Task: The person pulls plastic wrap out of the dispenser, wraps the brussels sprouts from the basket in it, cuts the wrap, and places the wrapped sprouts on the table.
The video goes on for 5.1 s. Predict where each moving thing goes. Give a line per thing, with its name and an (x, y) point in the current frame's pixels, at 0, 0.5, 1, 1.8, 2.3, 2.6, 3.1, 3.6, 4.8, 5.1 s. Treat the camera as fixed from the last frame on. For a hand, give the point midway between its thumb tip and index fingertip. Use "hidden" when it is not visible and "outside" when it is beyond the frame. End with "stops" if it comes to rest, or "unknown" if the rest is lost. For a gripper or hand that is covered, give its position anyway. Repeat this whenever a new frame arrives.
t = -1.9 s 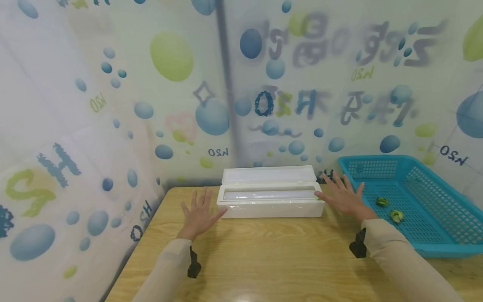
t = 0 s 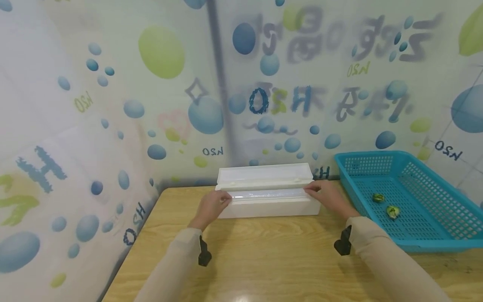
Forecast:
clear plastic wrap sheet: (268, 194) (267, 189) (267, 185) (267, 181) (266, 178) (267, 174) (267, 171) (266, 169) (267, 172) (269, 179)
left hand: (227, 200) (226, 192) (225, 185) (222, 177) (221, 169) (219, 164) (217, 155) (215, 151) (212, 166) (211, 177)
right hand: (302, 190) (301, 185) (302, 178) (303, 166) (305, 158) (306, 152) (309, 145) (310, 139) (316, 145) (320, 156)

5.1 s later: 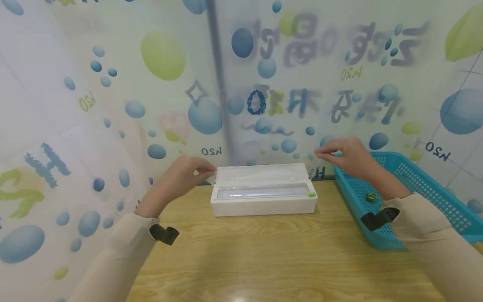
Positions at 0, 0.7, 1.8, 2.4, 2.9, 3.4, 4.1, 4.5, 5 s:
clear plastic wrap sheet: (265, 176) (266, 190) (269, 217) (269, 227) (270, 232) (269, 235) stops
left hand: (210, 174) (212, 205) (218, 252) (220, 265) (221, 272) stops
right hand: (313, 155) (320, 180) (324, 226) (319, 248) (318, 260) (316, 266) (318, 266) (324, 266) (340, 235)

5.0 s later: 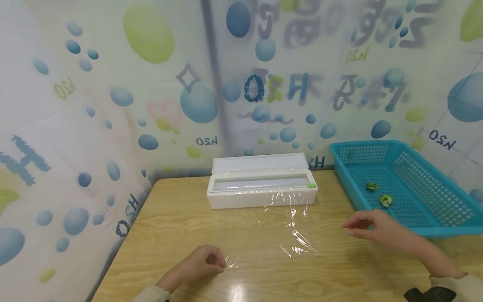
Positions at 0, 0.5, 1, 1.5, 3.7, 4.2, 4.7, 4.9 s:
light green brussels sprout: (386, 200) (386, 200) (386, 200) (386, 200) (384, 199) (382, 191) (380, 181) (380, 177)
right hand: (342, 230) (365, 187) (375, 167) (380, 173) (381, 199) unknown

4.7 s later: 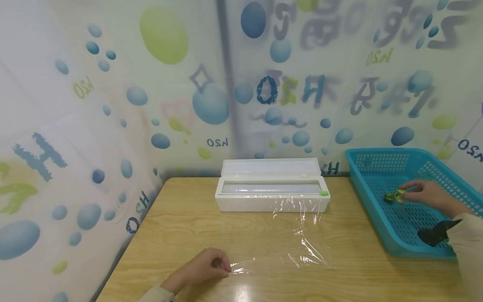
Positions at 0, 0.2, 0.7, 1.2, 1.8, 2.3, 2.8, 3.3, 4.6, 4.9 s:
light green brussels sprout: (400, 193) (400, 188) (393, 182) (373, 191) (344, 203) (309, 223) (283, 237) (272, 243) (272, 248) (272, 247)

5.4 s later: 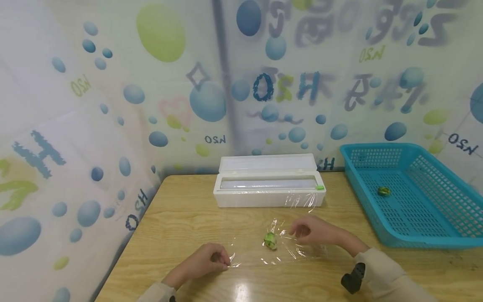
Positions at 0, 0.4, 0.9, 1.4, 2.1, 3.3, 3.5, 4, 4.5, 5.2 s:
clear plastic wrap sheet: (272, 231) (272, 231) (271, 231) (272, 232) (272, 231) (269, 219) stops
left hand: (224, 267) (225, 267) (224, 267) (224, 271) (225, 265) (225, 237) (225, 239) (223, 242) stops
right hand: (291, 239) (304, 246) (312, 254) (312, 258) (311, 253) (304, 231) (303, 232) (306, 233) (309, 234) (311, 232)

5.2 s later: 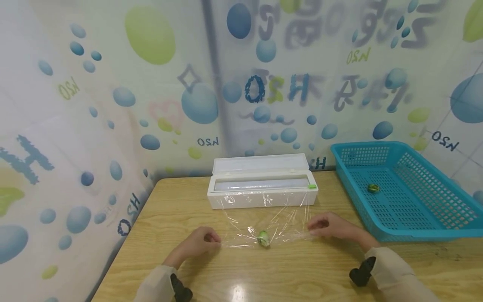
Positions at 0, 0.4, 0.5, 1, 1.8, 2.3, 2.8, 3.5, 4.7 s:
clear plastic wrap sheet: (264, 220) (264, 220) (264, 220) (264, 219) (265, 215) (265, 212) (264, 211) (265, 209) (265, 207)
light green brussels sprout: (263, 239) (263, 239) (263, 239) (264, 239) (266, 234) (267, 232) (266, 229) (267, 225) (265, 220)
left hand: (215, 244) (223, 237) (234, 240) (256, 241) (261, 232) (262, 229) (260, 224) (261, 224) (258, 217)
right hand: (305, 230) (292, 231) (282, 236) (263, 238) (263, 231) (263, 230) (261, 227) (262, 221) (263, 219)

